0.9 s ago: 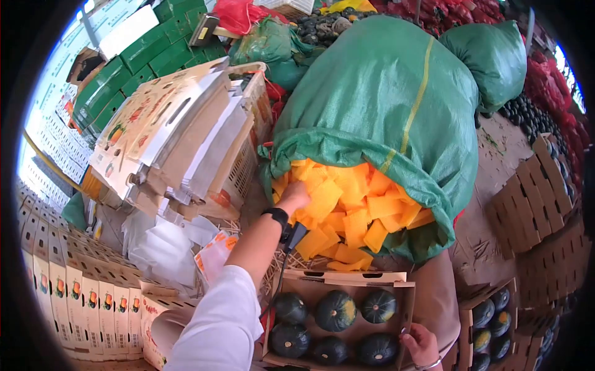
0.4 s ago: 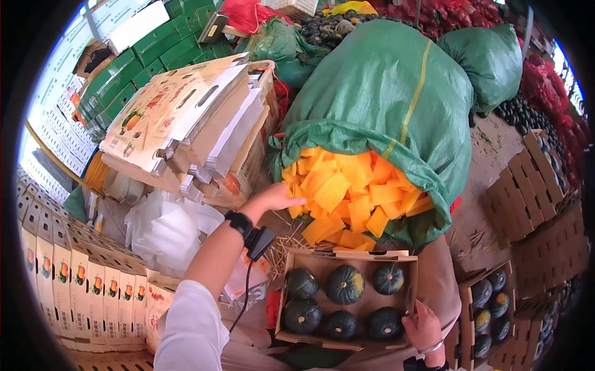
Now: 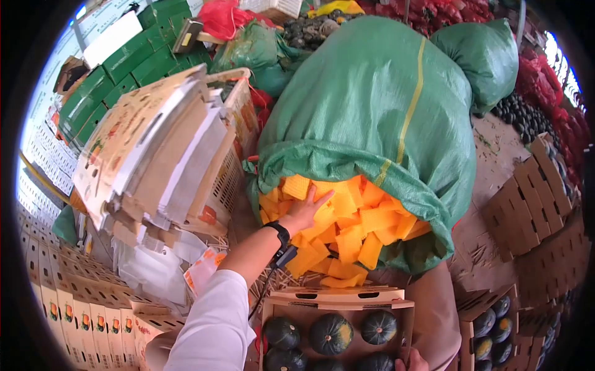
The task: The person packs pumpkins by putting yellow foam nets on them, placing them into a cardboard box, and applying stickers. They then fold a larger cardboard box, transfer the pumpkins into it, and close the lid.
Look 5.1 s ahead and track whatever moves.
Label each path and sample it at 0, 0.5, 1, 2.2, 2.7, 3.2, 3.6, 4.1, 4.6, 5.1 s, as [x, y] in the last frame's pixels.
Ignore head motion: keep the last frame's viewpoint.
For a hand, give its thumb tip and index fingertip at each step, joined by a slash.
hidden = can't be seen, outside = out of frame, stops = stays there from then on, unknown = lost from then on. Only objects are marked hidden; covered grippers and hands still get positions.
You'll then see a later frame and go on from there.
small dark green pumpkin: [282, 332] [282, 332] [282, 332] outside outside outside outside [301, 322] [284, 328] [288, 328]
yellow foam net: hidden [252, 257] outside outside outside outside outside [305, 324] [277, 329] [288, 329]
yellow foam net: hidden [261, 292] [261, 292] [261, 292] [261, 292] [261, 292] [261, 292] [261, 292] [270, 276] outside
shallow cardboard box: [335, 334] [334, 344] stops
left hand: [311, 222]/[327, 191] [267, 260]/[270, 236] outside outside outside outside outside [306, 345]/[306, 321] [265, 272]/[263, 261] [255, 361]/[255, 352]
right hand: [399, 359]/[407, 350] [398, 364]/[404, 354] outside outside outside outside outside [321, 360]/[323, 339] [291, 350]/[273, 323] outside/[287, 361]

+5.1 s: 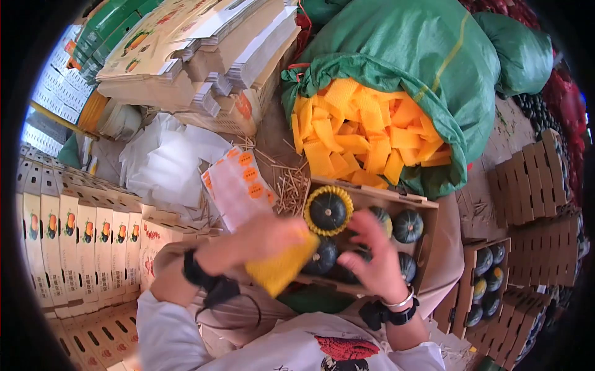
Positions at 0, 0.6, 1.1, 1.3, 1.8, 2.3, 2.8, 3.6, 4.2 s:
dark green pumpkin: [320, 256] [320, 256] [317, 270] [319, 295] [324, 303] [316, 259] [330, 258] [328, 249] [334, 268]
yellow foam net: [282, 262] [315, 300] [295, 268] [301, 268] [326, 303] [325, 259] [336, 258] [324, 249] [335, 267]
yellow foam net: hidden hidden hidden hidden hidden hidden hidden [317, 123] [343, 317]
left hand: [301, 236]/[301, 228] [304, 302]/[303, 280] [308, 300]/[294, 257] [311, 317]/[305, 261] [325, 320]/[309, 270] [328, 276]/[329, 245] [335, 275]/[340, 245] [315, 126]/[319, 107] [330, 305]/[329, 290]
right hand: [336, 260]/[346, 225] [328, 284]/[328, 283] [310, 280]/[325, 249] [355, 266]/[341, 258] [350, 301]/[341, 270] [341, 236]/[327, 217] [342, 233]/[333, 208] [330, 271]/[334, 243] [372, 316]/[376, 310]

